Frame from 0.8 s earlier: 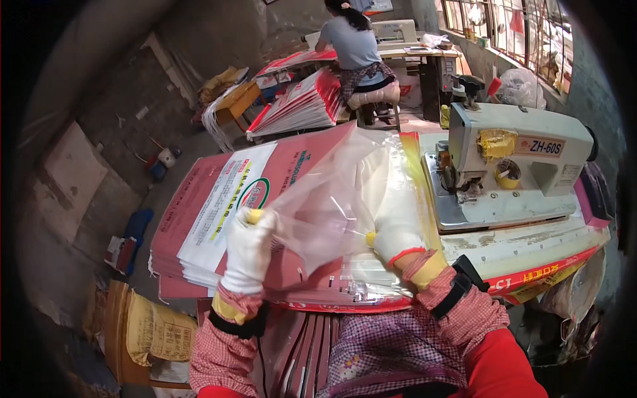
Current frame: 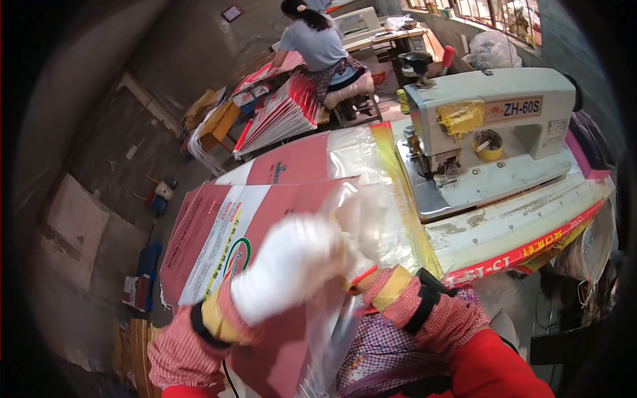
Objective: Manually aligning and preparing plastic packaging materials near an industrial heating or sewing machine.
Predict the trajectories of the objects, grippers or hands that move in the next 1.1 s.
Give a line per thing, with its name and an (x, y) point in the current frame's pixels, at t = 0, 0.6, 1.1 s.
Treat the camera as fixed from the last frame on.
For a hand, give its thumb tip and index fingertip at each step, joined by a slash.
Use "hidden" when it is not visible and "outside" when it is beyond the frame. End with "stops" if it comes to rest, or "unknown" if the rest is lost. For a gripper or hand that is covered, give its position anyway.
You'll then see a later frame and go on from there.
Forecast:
pink printed sack with clear plastic liner: (279, 279) (290, 273) (313, 240)
left hand: (344, 262)/(337, 256) (325, 172)/(328, 161) (284, 81)/(281, 81)
right hand: (315, 250)/(315, 227) (284, 282)/(280, 267) (342, 361)/(314, 354)

